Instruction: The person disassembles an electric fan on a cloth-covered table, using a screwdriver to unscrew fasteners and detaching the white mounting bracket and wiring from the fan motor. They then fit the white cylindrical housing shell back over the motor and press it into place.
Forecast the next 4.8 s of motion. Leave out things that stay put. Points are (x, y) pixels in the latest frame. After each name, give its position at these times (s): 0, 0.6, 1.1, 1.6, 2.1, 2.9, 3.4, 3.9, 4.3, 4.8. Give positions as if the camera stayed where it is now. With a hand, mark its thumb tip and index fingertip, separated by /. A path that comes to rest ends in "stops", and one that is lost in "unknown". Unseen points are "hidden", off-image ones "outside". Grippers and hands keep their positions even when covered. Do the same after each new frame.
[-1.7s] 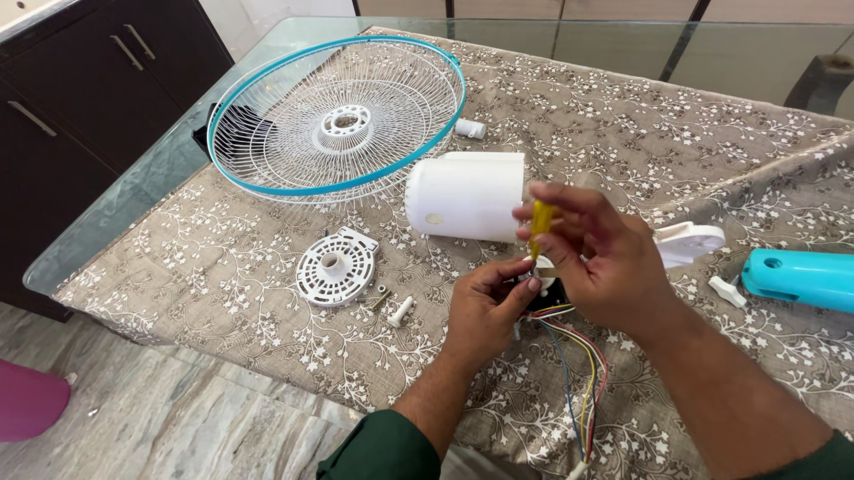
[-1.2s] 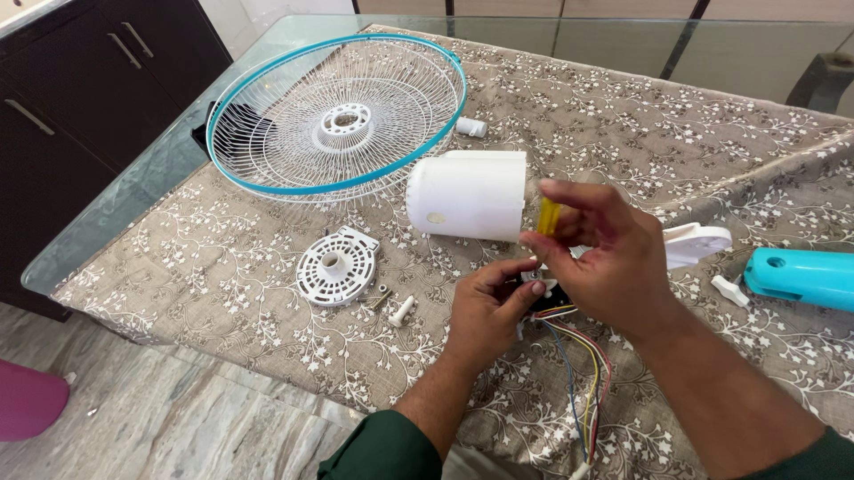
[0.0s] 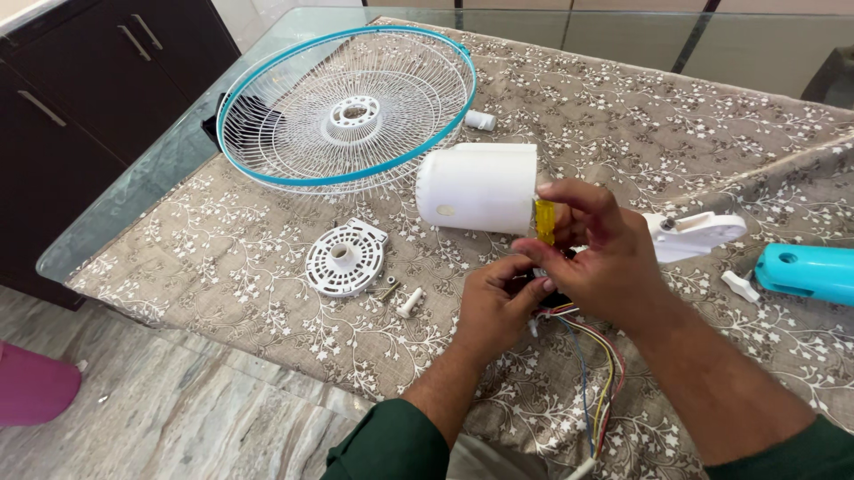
yellow-handled screwdriver: (544, 228) (552, 225) (560, 234) (554, 234) (552, 253) (721, 277) (719, 279) (715, 281) (726, 279) (717, 254)
metal fan motor with wiring: (555, 293) (560, 286) (551, 293) (556, 291) (535, 285) (598, 267) stops
white plastic mounting bracket: (691, 235) (694, 224) (686, 225) (693, 236) (675, 227) (676, 231) stops
left hand: (549, 283)/(549, 270) (548, 282)/(546, 264) (550, 283)/(549, 268) (557, 295)/(552, 262) (552, 282)/(552, 263) (566, 292)/(556, 249) (553, 290)/(554, 260) (550, 285)/(551, 273) (538, 279)/(553, 272) (543, 279)/(559, 254)
right hand: (525, 247)/(547, 184) (545, 243)/(549, 186) (537, 249)/(564, 194) (540, 252)/(553, 192) (532, 263)/(571, 229) (704, 272)/(759, 251) (692, 280)/(748, 249) (692, 279)/(746, 250) (703, 276)/(758, 243) (701, 242)/(683, 244)

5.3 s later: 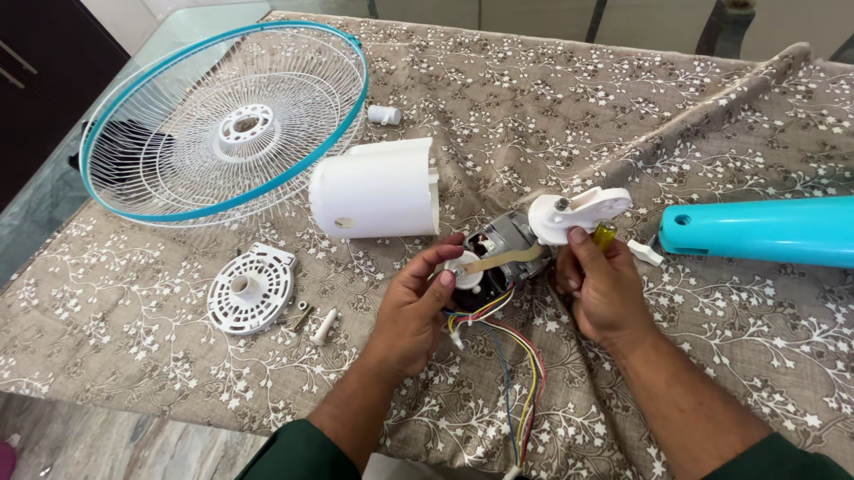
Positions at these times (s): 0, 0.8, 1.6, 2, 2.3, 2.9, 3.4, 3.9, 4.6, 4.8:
yellow-handled screwdriver: (602, 239) (649, 236) (480, 238) (473, 241) (440, 257) (421, 288) (635, 271) (632, 272) (663, 277) (668, 273)
metal fan motor with wiring: (498, 257) (499, 256) (486, 278) (485, 279) (474, 286) (509, 239) (497, 257) (512, 248) (525, 273) (525, 282)
white plastic mounting bracket: (575, 215) (572, 207) (598, 201) (597, 202) (580, 209) (577, 212) (564, 209) (575, 196) (574, 209) (596, 233)
left hand: (450, 275)/(460, 253) (450, 277)/(463, 244) (453, 278)/(463, 250) (453, 279)/(465, 252) (451, 281)/(461, 250) (454, 274)/(466, 262) (486, 322)/(456, 233) (512, 283)/(493, 212) (484, 229)/(505, 251) (498, 225)/(508, 254)
right hand: (575, 232)/(568, 251) (684, 211)/(654, 208) (472, 246)/(480, 187) (463, 249)/(467, 193) (443, 264)/(416, 229) (422, 285)/(409, 259) (609, 244)/(627, 214) (598, 255)/(610, 222) (696, 229)/(666, 218) (687, 233)/(667, 210)

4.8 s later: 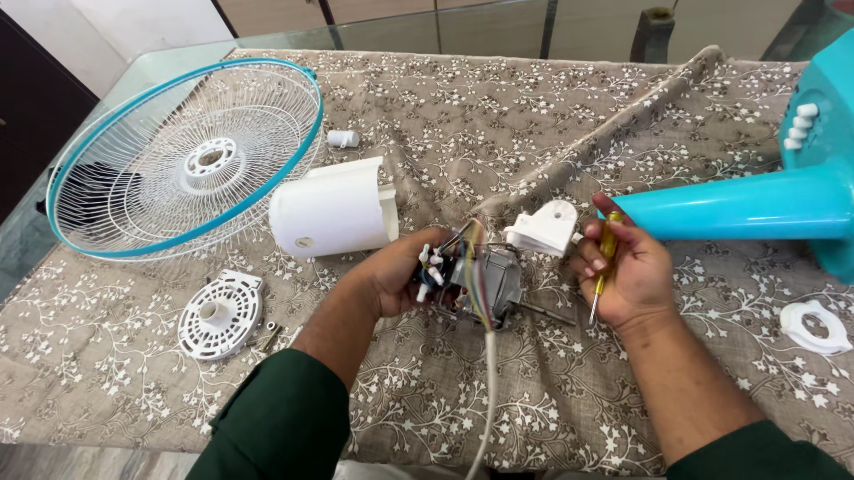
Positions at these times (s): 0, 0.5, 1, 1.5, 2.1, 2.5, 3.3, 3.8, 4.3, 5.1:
yellow-handled screwdriver: (604, 259) (606, 254) (606, 258) (604, 264) (597, 254) (611, 254) (552, 287) (509, 313) (478, 311) (497, 300)
metal fan motor with wiring: (480, 280) (468, 251) (467, 251) (467, 258) (467, 258) (490, 260) (476, 260) (463, 260) stops
white plastic mounting bracket: (544, 229) (546, 236) (542, 231) (541, 232) (541, 232) (541, 231) (541, 271) (549, 283) (543, 282) (535, 273)
white cylindrical housing shell: (332, 208) (327, 204) (328, 223) stops
left hand: (447, 229)/(459, 255) (429, 193)/(445, 212) (470, 272)/(415, 229) (445, 291)/(434, 300) (431, 170)/(430, 131) (514, 297)/(498, 214) (462, 305)/(491, 226) (489, 351)/(484, 302) (478, 326)/(468, 308) (503, 320)/(482, 323)
right hand: (615, 221)/(596, 202) (627, 211)/(602, 211) (628, 210)/(597, 215) (622, 213)/(593, 220) (623, 213)/(591, 212) (644, 203)/(614, 213) (547, 293)/(539, 297) (499, 301)/(481, 322) (522, 278)/(547, 233) (533, 292)/(518, 250)

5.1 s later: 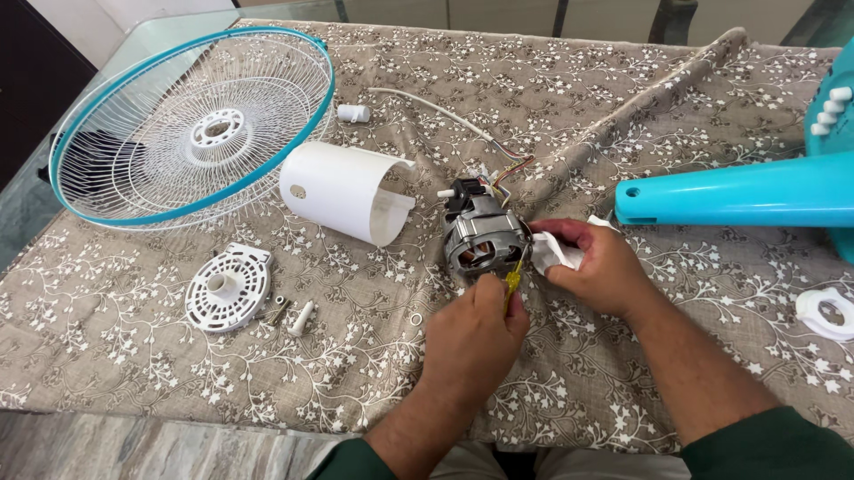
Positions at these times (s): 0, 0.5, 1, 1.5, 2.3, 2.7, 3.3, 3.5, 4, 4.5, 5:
left hand: (519, 299)/(498, 302) (518, 298)/(498, 303) (513, 289)/(502, 289) (525, 298)/(495, 287) (498, 269)/(495, 303) (511, 273)/(478, 276) (498, 265)/(486, 293) (492, 269)/(494, 302) (502, 301)/(489, 291) (510, 270)/(504, 299) (504, 262)/(504, 289)

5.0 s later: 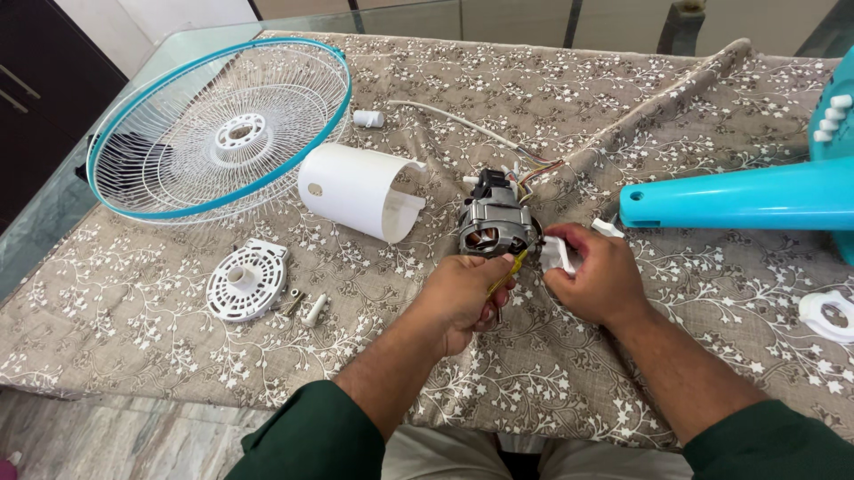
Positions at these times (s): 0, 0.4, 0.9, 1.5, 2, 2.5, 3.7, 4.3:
yellow-handled screwdriver: (514, 267) (522, 258) (509, 263) (518, 265) (518, 264) (523, 263) hidden (527, 255)
left hand: (507, 256)/(507, 281) (521, 264)/(511, 292) (513, 278)/(494, 269) (511, 280)/(500, 270) (514, 278)/(501, 272) (520, 280)/(502, 279) (516, 279)/(507, 278) (524, 260)/(493, 288)

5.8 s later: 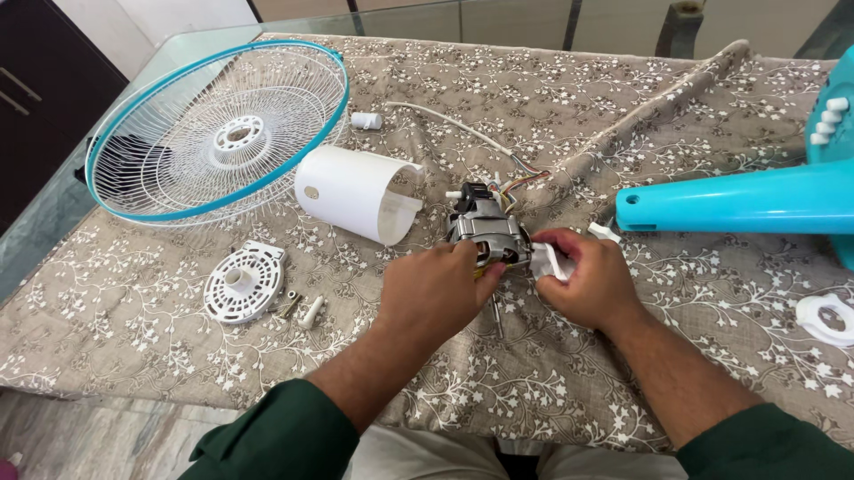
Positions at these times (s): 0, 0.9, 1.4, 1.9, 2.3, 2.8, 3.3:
yellow-handled screwdriver: (487, 269) (513, 267) (509, 271) (509, 272) (508, 283) stops
left hand: (500, 266)/(463, 273) (509, 282)/(492, 278) (510, 280)/(485, 282) (509, 283)/(487, 289) (502, 289)/(482, 292) (509, 290)/(490, 298) (509, 293)/(491, 305)

